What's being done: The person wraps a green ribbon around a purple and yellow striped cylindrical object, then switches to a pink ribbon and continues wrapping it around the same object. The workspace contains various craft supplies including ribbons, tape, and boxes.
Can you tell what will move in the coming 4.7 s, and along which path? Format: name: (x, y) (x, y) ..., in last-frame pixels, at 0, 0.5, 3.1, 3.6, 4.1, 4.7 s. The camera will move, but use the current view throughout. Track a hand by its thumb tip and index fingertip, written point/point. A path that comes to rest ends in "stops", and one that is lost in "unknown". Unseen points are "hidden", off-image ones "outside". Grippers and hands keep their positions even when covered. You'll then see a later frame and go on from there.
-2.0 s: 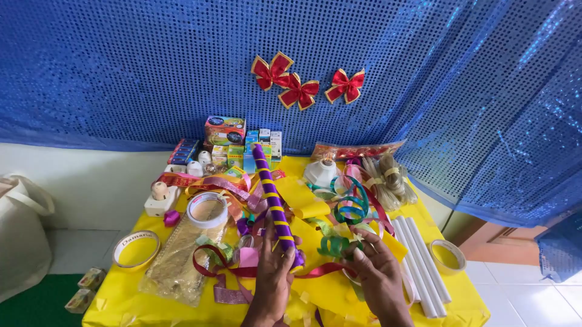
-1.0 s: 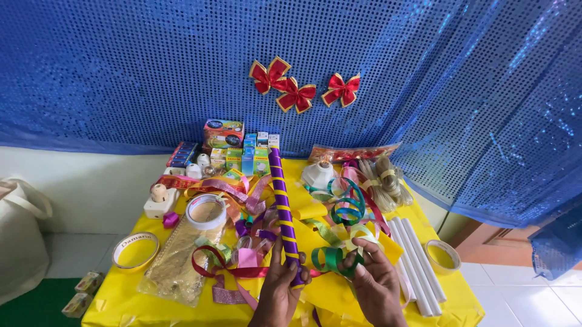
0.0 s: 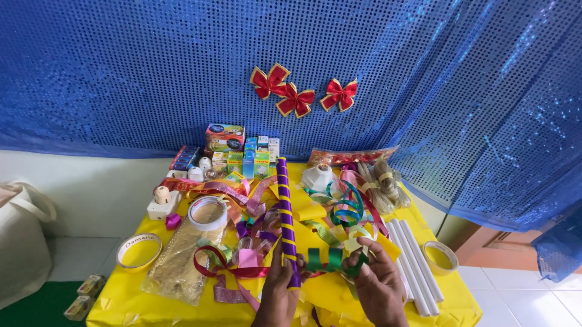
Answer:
purple and yellow striped tube: (287, 222) (258, 226) hidden hidden (246, 244) (230, 241)
green satin ribbon: (333, 261) (335, 221) stops
right hand: (362, 266)/(359, 239) (313, 274)/(311, 264) (327, 322)/(318, 310) unknown

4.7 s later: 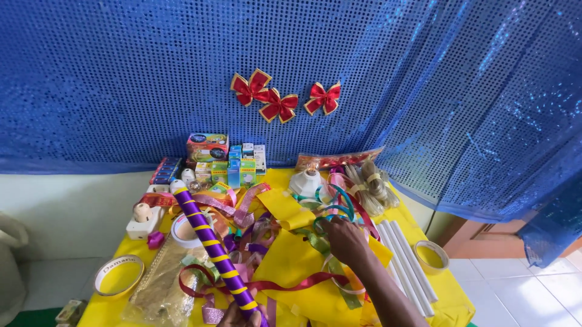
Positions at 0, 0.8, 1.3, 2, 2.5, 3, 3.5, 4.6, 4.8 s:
purple and yellow striped tube: (216, 253) (244, 237) (259, 225) (238, 226) (232, 225) (246, 237) (249, 248) (247, 255) (249, 255)
green satin ribbon: (321, 224) (323, 259) (311, 277) (314, 272) (316, 279) (359, 262) (343, 275) (312, 281) (314, 279)
left hand: (259, 312)/(253, 291) (271, 292)/(271, 279) (292, 284)/(279, 266) (276, 279)/(271, 276) (268, 278)/(265, 267) (257, 270)/(265, 276) (283, 281)/(287, 278) (294, 295)/(295, 282) (296, 296)/(296, 285)
right hand: (330, 233)/(318, 220) (342, 261)/(337, 265) (328, 280)/(325, 284) (354, 271)/(349, 271) (367, 273)/(365, 261) (379, 283)/(380, 250) (339, 280)/(345, 256) (306, 302)/(308, 274) (307, 300)/(312, 272)

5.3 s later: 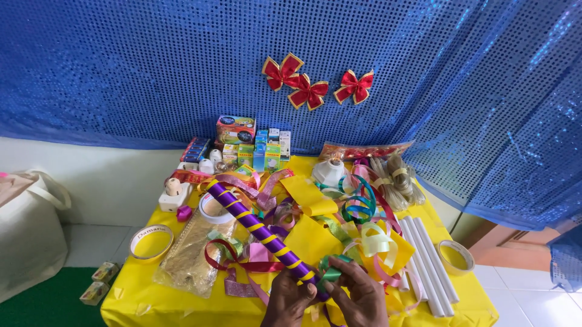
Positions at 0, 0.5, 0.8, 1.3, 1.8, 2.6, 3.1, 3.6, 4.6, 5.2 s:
purple and yellow striped tube: (267, 239) (264, 241) (264, 241) (263, 245) (261, 246) (254, 248) (251, 253) (252, 251) (253, 253) (258, 246)
green satin ribbon: (332, 270) (331, 272) (331, 271) (328, 274) (328, 273) (329, 273) (333, 269) (330, 272) (327, 274) (332, 283)
right hand: (325, 285)/(327, 260) (324, 285)/(328, 261) (322, 285)/(326, 262) (327, 282)/(328, 261) (339, 279)/(333, 261) (328, 288)/(333, 267) (337, 285)/(341, 264) (326, 291)/(334, 254) (325, 286)/(330, 254) (341, 273)/(322, 267)

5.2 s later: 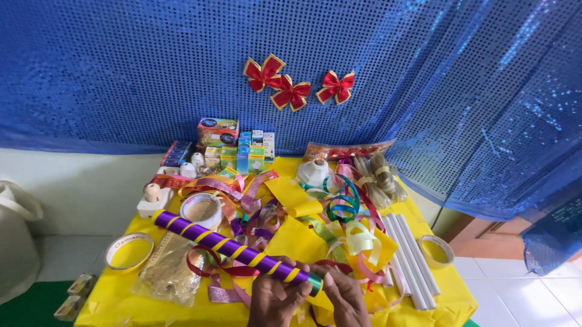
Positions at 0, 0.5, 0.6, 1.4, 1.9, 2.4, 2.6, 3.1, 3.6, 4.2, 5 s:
purple and yellow striped tube: (238, 252) (232, 253) (236, 254) (220, 267) (223, 270) (226, 270) (226, 271) (219, 272) (215, 270) (231, 272) (218, 276)
green satin ribbon: (315, 284) (311, 278) (314, 281) (304, 282) (304, 293) (309, 291) (308, 293) (303, 296) (296, 293) (326, 264) (307, 303)
left hand: (308, 285)/(296, 267) (307, 276)/(292, 260) (310, 280)/(294, 262) (303, 275)/(281, 256) (270, 265)/(281, 262) (297, 287)/(290, 270) (289, 285)/(293, 272) (297, 281)/(281, 265) (292, 273)/(277, 262) (305, 290)/(292, 276) (300, 288)/(282, 273)
right hand: (323, 274)/(305, 269) (310, 280)/(302, 280) (308, 284)/(302, 271) (293, 294)/(303, 297) (312, 284)/(312, 267) (308, 288)/(308, 276) (306, 290)/(308, 276) (313, 287)/(312, 277) (297, 305)/(299, 315) (326, 268)/(329, 265) (347, 281)/(327, 298)

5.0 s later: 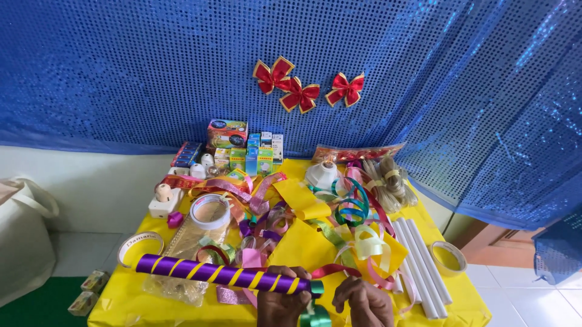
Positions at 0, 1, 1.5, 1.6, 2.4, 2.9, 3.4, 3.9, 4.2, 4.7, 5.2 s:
purple and yellow striped tube: (229, 276) (222, 278) (227, 278) (230, 280) (231, 282) (232, 276) (236, 265) (242, 266) (245, 263) (244, 269) (245, 272)
green satin ribbon: (316, 307) (312, 277) (314, 281) (315, 281) (318, 270) (315, 270) (312, 287) (317, 294) (315, 293) (317, 295) (317, 298)
left hand: (310, 291)/(292, 276) (296, 276)/(283, 266) (302, 281)/(287, 270) (305, 284)/(291, 274) (312, 294)/(298, 280) (312, 297)/(299, 280) (306, 283)/(293, 274) (305, 287)/(300, 275) (312, 285)/(305, 274) stops
right hand: (358, 286)/(337, 302) (325, 318)/(314, 310) (319, 294)/(322, 295) (317, 294)/(321, 292) (320, 285)/(323, 288) (318, 282)/(324, 280) (308, 294)/(311, 282) (308, 296)/(317, 280) (312, 293)/(318, 281) stops

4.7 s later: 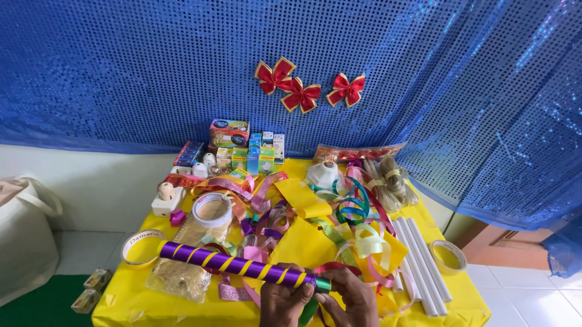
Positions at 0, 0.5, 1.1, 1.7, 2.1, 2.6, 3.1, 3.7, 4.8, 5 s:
purple and yellow striped tube: (245, 267) (245, 270) (244, 272) (242, 272) (231, 265) (237, 252) (233, 237) (241, 234) stops
green satin ribbon: (317, 292) (317, 295) (317, 295) (321, 282) (307, 281) (308, 274) (310, 267) (309, 242) (316, 238) (314, 238)
left hand: (310, 285)/(301, 273) (311, 286)/(302, 275) (310, 288)/(301, 275) (311, 279)/(302, 269) (302, 264)/(292, 252) (301, 260)/(292, 246) (288, 246)/(280, 232) (298, 249)/(291, 236) (300, 243)/(295, 235) (299, 241)/(293, 231)
right hand: (314, 296)/(320, 276) (313, 294)/(319, 279) (314, 294)/(317, 279) (311, 291)/(319, 266) (304, 298)/(303, 296) (310, 293)/(310, 301) (318, 292)/(320, 294) (299, 256)/(308, 250) (313, 250)/(311, 244) (311, 252)/(309, 248)

